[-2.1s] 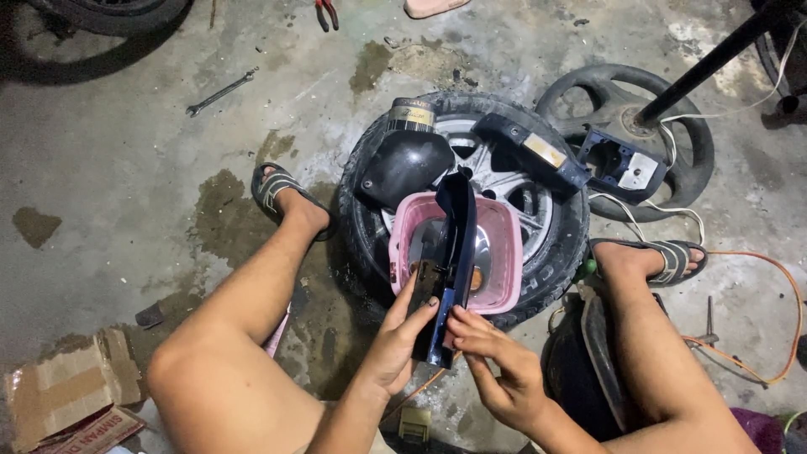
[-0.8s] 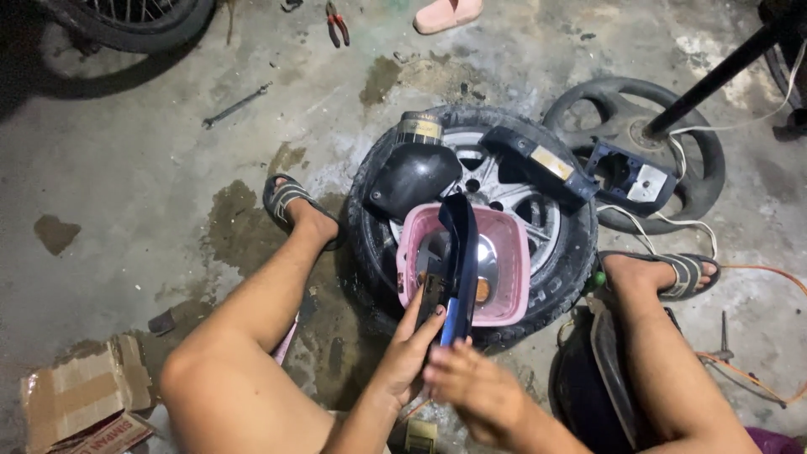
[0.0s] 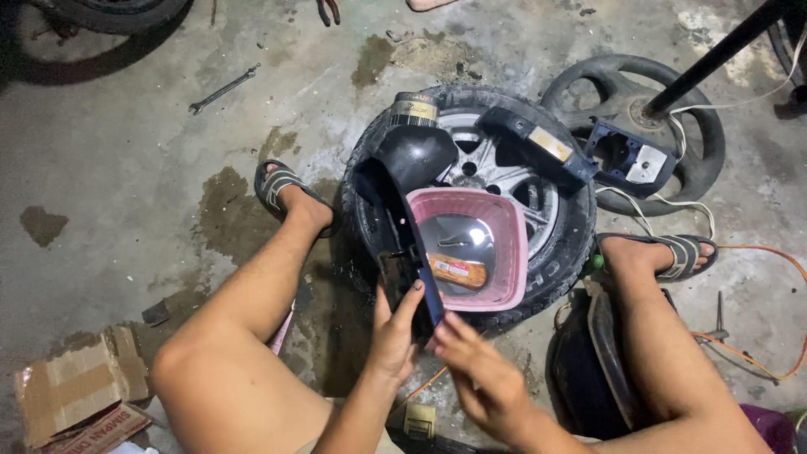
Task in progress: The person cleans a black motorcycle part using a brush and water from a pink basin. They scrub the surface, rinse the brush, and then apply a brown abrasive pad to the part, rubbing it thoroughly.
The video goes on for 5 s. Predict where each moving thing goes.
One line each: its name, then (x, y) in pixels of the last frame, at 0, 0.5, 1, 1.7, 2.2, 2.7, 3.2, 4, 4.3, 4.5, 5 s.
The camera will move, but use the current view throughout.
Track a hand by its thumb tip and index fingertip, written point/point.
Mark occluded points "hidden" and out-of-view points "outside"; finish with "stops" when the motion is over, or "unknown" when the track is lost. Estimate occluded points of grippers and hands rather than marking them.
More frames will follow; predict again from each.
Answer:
long blue-black plastic motorcycle cover: (401, 250) (405, 246) (404, 253) (411, 254) (416, 260) (419, 257) (420, 255) (419, 256) (426, 254) (401, 251) (432, 253)
reddish-brown abrasive pad: (434, 342) (436, 326) (438, 322) hidden hidden (450, 334) (452, 335) (438, 349) (435, 351) (432, 352) hidden
left hand: (419, 286)/(404, 260) (422, 289)/(406, 265) (420, 286)/(410, 265) (427, 292)/(426, 276) (430, 291)/(436, 284) (433, 290)/(440, 283) (433, 291)/(439, 285) (433, 298)/(436, 280) (436, 300)/(434, 278) (418, 289)/(415, 273) (440, 300)/(443, 283)
right hand: (452, 364)/(439, 348) (453, 356)/(437, 336) (453, 352)/(443, 333) (450, 375)/(433, 358) (449, 378)/(433, 364) (450, 379)/(435, 366) (454, 378)/(439, 366) (459, 375)/(443, 358) (462, 357)/(444, 340) (456, 368)/(437, 352) (458, 371)/(440, 349)

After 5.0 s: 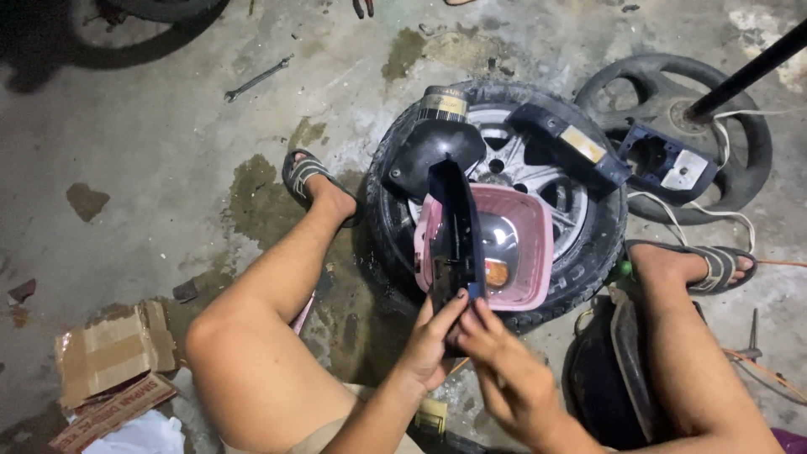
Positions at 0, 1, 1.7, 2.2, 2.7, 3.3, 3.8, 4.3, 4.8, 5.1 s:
long blue-black plastic motorcycle cover: (456, 250) (435, 247) (441, 242) (448, 242) (440, 247) (439, 249) (438, 247) (457, 251) (467, 261) (472, 261)
reddish-brown abrasive pad: hidden hidden hidden hidden (463, 325) (473, 323) (492, 307) (522, 297) (523, 293) (505, 298)
left hand: (462, 297)/(465, 281) (445, 289)/(447, 274) (453, 295)/(453, 280) (461, 301)/(451, 276) (426, 281)/(432, 268) (423, 281)/(436, 267) (443, 283)/(440, 260) (485, 317)/(431, 257) (485, 317)/(495, 308) (495, 312)/(487, 311)
right hand: (477, 368)/(460, 345) (471, 376)/(456, 355) (476, 371)/(459, 351) (478, 364)/(461, 341) (468, 355)/(465, 327) (479, 351)/(477, 334) (508, 317)/(511, 307) (533, 302)/(553, 304) (534, 299)/(542, 285) (520, 307)/(531, 305)

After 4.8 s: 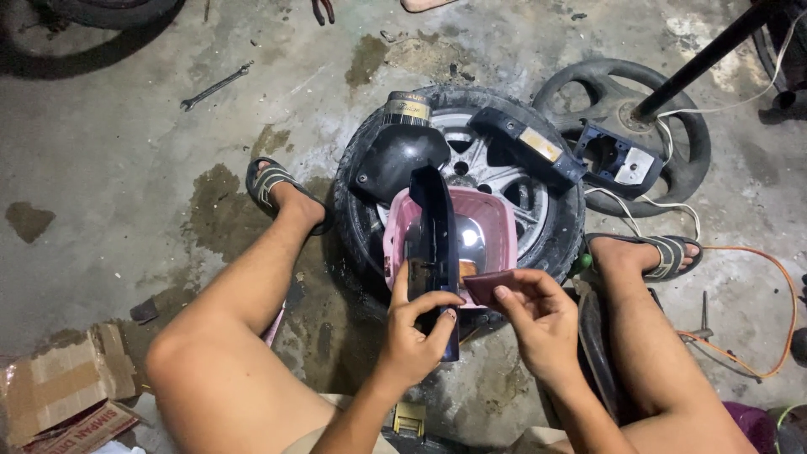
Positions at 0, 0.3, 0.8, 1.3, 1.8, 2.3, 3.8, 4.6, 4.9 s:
long blue-black plastic motorcycle cover: (432, 260) (437, 260) (459, 265) (458, 263) (449, 271) (444, 271) (427, 243) (432, 248) (431, 255)
reddish-brown abrasive pad: (488, 288) (472, 294) (473, 306) (473, 305) (466, 304) (470, 306) (486, 291) stops
right hand: (499, 293)/(506, 279) (486, 302)/(497, 300) (480, 301)/(484, 299) (479, 308)/(477, 301) (470, 318)/(467, 302) (475, 325)/(466, 301) (502, 304)/(507, 311) (484, 306)/(485, 301) (485, 300)/(482, 296)

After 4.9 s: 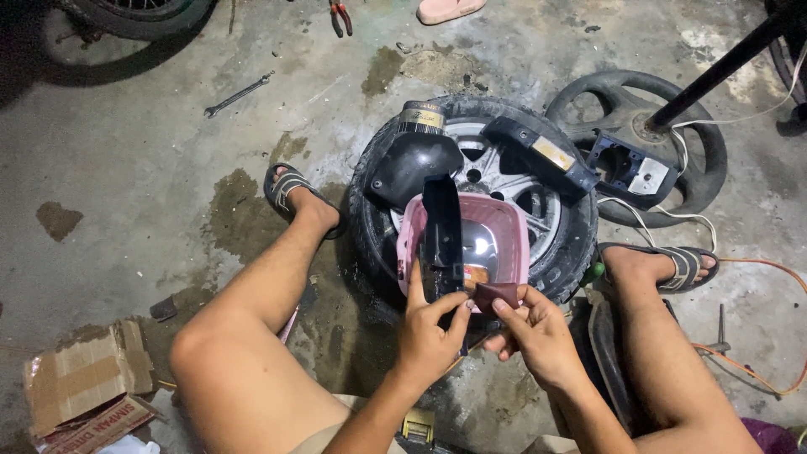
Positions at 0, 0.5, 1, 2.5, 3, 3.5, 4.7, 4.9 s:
long blue-black plastic motorcycle cover: (444, 260) (464, 268) (463, 279) (454, 271) (449, 261) (448, 263) (454, 269) (454, 269)
reddish-brown abrasive pad: (494, 298) (487, 296) (472, 296) (484, 306) (489, 305) (481, 318) (471, 314) (462, 321)
left hand: (465, 306)/(469, 296) (469, 317)/(474, 308) (461, 303)/(462, 303) (467, 317)/(466, 311) (470, 315)/(467, 308) (465, 309)/(463, 304) (447, 295)/(427, 261) (440, 293)/(428, 259)
right hand: (497, 306)/(493, 302) (486, 309)/(493, 306) (474, 329)/(478, 299) (486, 316)/(514, 336) (492, 317)/(512, 325) (486, 327)/(487, 303) (477, 338)/(470, 309) (474, 347)/(463, 325)

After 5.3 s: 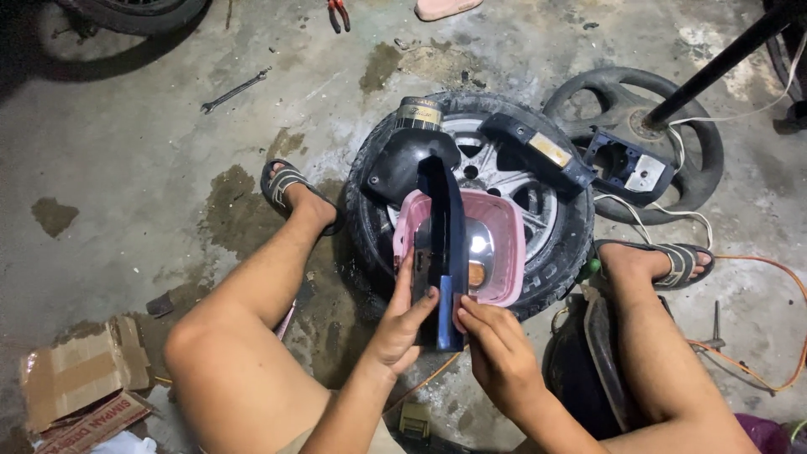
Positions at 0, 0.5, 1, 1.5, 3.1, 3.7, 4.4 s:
long blue-black plastic motorcycle cover: (441, 253) (436, 241) (426, 244) (458, 255) (438, 242) stops
left hand: (435, 288)/(417, 250) (444, 272)/(418, 228) (411, 278)/(404, 231) (445, 282)/(431, 243) (427, 273)/(419, 232) (422, 275)/(420, 232) (422, 278)/(416, 237)
right hand: (468, 330)/(461, 312) (472, 327)/(454, 302) (453, 310)/(444, 289) (486, 284)/(471, 276) (477, 312)/(464, 298) (466, 356)/(463, 324) (459, 358)/(456, 326)

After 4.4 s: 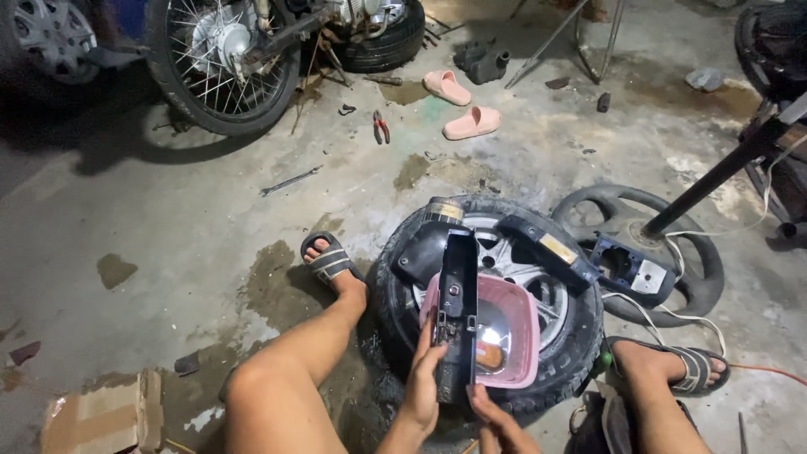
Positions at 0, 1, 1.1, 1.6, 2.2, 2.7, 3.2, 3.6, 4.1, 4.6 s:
long blue-black plastic motorcycle cover: (456, 315) (457, 320) (474, 337) (452, 326) (473, 337) (474, 338) (463, 332) (462, 339) (424, 305) (426, 303)
reddish-brown abrasive pad: (472, 392) (464, 396) (483, 367) (455, 396) (465, 374) (473, 358) hidden hidden hidden hidden
left hand: (446, 347)/(441, 311) (443, 353)/(448, 324) (450, 359)/(453, 325) (431, 345)/(463, 348) (447, 352)/(465, 352) (445, 352)/(463, 356) (442, 350)/(468, 356) (440, 355)/(465, 364) (411, 338)/(419, 319) (405, 323)/(446, 316)
right hand: (477, 429)/(475, 396) (474, 417)/(466, 397) (487, 400)/(478, 379) (474, 420)/(460, 395) (467, 410)/(456, 383) (480, 405)/(468, 381) (488, 405)/(464, 385) (482, 413)/(467, 389) (498, 378)/(484, 355) (477, 342)/(480, 345)

